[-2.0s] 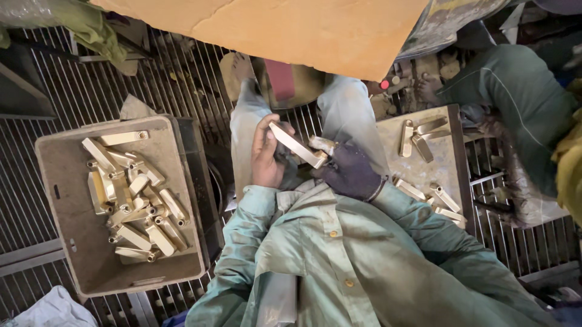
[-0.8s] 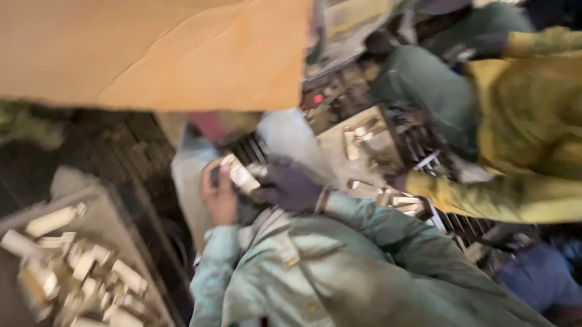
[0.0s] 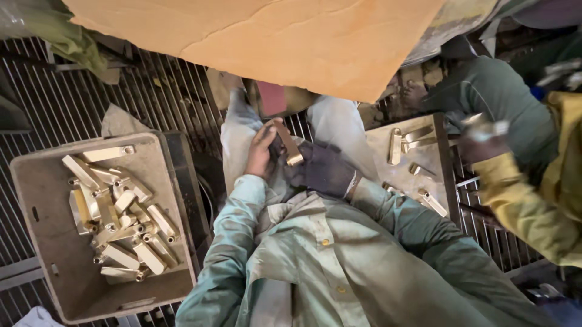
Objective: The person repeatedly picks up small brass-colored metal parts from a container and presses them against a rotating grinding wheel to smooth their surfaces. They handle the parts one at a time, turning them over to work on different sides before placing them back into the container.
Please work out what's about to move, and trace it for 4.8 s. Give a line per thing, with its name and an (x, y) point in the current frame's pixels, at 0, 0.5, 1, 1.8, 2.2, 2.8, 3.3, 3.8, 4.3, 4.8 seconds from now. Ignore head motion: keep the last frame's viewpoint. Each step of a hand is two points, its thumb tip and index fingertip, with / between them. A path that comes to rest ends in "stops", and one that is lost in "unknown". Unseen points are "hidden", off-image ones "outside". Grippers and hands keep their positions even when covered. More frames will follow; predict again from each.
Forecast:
brass lever handle: (287, 142) (279, 128) (275, 122) (276, 120) (276, 119) (290, 149) (293, 170) (295, 171) (291, 154) (280, 125)
left hand: (272, 128)/(280, 121) (269, 121)/(276, 117) (264, 114)/(269, 110) (259, 97)/(270, 95) (262, 101)/(271, 98) (271, 132)/(276, 124) (271, 154)/(277, 137) (275, 151)/(281, 136) (273, 137)/(280, 127) (269, 116)/(272, 112)
right hand: (306, 155)/(286, 151) (282, 151)/(271, 142) (287, 117)/(274, 117) (278, 109)/(271, 111) (270, 133)/(266, 126) (302, 163)/(290, 156) (303, 176)/(290, 179) (307, 178)/(291, 175) (300, 181)/(287, 167) (285, 144)/(275, 138)

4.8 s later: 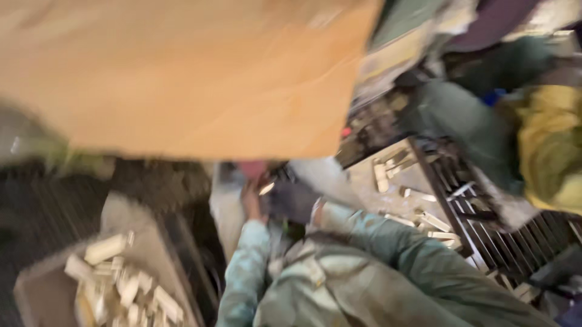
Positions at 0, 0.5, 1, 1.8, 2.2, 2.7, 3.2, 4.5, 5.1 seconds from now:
brass lever handle: (266, 184) (261, 177) (265, 184) (299, 215) (312, 208) (298, 209) (295, 218) (265, 194) (266, 190)
left hand: (255, 178)/(258, 173) (255, 150)/(264, 147) (258, 174)/(263, 169) (239, 207)/(243, 198) (261, 213)/(273, 211) (258, 217)/(275, 208) (258, 211)/(271, 207) (262, 193)/(261, 181) (257, 183)/(263, 182)
right hand: (273, 203)/(264, 199) (263, 162)/(254, 168) (270, 176)/(260, 185) (307, 240)/(291, 225) (306, 229)/(299, 209) (300, 222)/(287, 206) (311, 230)/(301, 212) (271, 216)/(270, 206) (263, 206)/(262, 209)

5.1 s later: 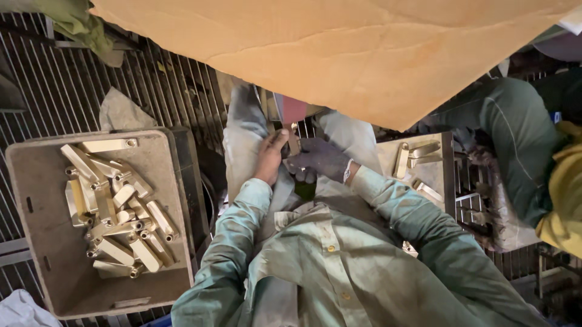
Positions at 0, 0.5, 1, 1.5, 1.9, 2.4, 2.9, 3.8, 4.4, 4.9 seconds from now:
brass lever handle: (295, 144) (292, 137) (296, 144) (295, 143) (293, 134) (294, 141) (298, 161) (302, 165) (295, 143) (296, 143)
small dark gray pad: hidden hidden hidden hidden hidden hidden (281, 166) (280, 162) (278, 140) (277, 138)
left hand: (284, 132)/(290, 133) (279, 117)/(285, 115) (289, 137)/(293, 129) (287, 135)/(293, 132) (282, 121)/(289, 120) (287, 133)/(292, 130) (302, 162)/(291, 151) (295, 163)/(295, 149) (288, 140)/(290, 130) (287, 133)/(290, 135)
right hand: (291, 161)/(288, 163) (287, 130)/(287, 135) (293, 169)/(293, 165) (293, 166)/(288, 162) (290, 131)/(289, 137) (294, 164)/(293, 163) (303, 179)/(312, 164) (301, 192)/(305, 167) (296, 165)/(300, 148) (296, 161)/(291, 160)

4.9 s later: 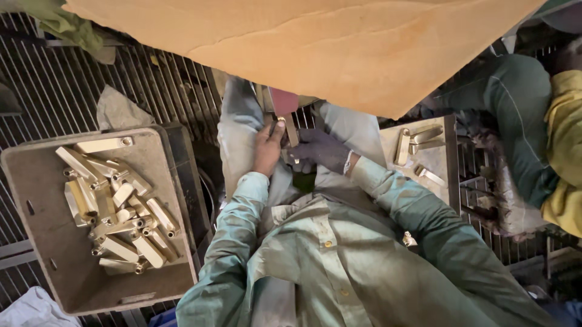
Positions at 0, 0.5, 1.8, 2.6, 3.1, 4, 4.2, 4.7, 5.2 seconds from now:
brass lever handle: (291, 133) (284, 129) (294, 150) (289, 128) (284, 127) (299, 154) (303, 155) (308, 150) (307, 130)
small dark gray pad: (273, 128) hidden (270, 138) hidden hidden (276, 137) (280, 148) (285, 148) (288, 135)
left hand: (282, 123)/(286, 125) (280, 109)/(286, 104) (276, 140)/(278, 128) (281, 118)/(286, 121) (280, 110)/(282, 106) (283, 136)/(290, 128) (282, 134)/(291, 129) (283, 134)/(296, 125) (285, 123)/(291, 120)
right hand: (291, 152)/(287, 151) (288, 127)/(282, 129) (299, 176)/(298, 161) (291, 136)/(289, 143) (287, 128)/(286, 133) (307, 185)/(296, 166) (309, 188)/(307, 152) (322, 166)/(315, 147) (321, 143)/(316, 122)

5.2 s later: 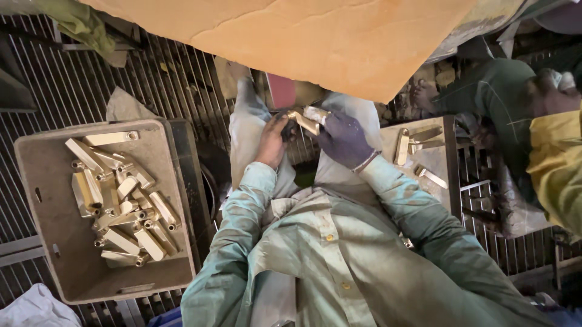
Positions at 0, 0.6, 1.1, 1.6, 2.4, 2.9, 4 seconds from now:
brass lever handle: (305, 123) (300, 107) (301, 113) (293, 107) (292, 111) (291, 111) (311, 143)
small dark gray pad: (287, 130) (287, 124) (288, 125) (289, 122) (288, 125) (289, 125) (271, 141)
left hand: (285, 118)/(290, 115) (283, 112)/(289, 112) (283, 112)/(287, 112) (283, 113)/(287, 111) (280, 114)/(288, 112) (281, 115)/(290, 114) (272, 140)/(275, 125)
right hand: (317, 133)/(312, 111) (304, 112)/(307, 92) (304, 121)/(305, 102) (302, 95)/(301, 91) (308, 76)/(308, 67) (300, 106)/(296, 93) (319, 154)/(319, 130)

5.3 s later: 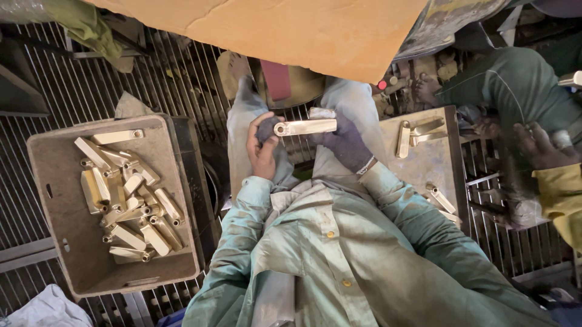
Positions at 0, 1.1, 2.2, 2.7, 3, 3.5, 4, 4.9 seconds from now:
brass lever handle: (306, 127) (293, 126) (430, 167) (444, 209) (441, 209) (441, 209) hidden hidden
small dark gray pad: (266, 129) (264, 123) (288, 136) (285, 135) (285, 135) (287, 137) (283, 128) (142, 186)
left hand: (275, 139)/(271, 114) (275, 119)/(277, 107) (298, 146)/(298, 130) (302, 140)/(303, 125) (302, 141)/(304, 125) (299, 145)/(299, 128) (294, 131)/(290, 118) (149, 177)/(138, 177)
right hand: (315, 136)/(313, 116) (313, 120)/(309, 109) (430, 164)/(432, 163) (436, 173)/(432, 176) (426, 153)/(422, 153) (338, 148)/(337, 135) (314, 146)/(308, 137) (300, 149)/(297, 136)

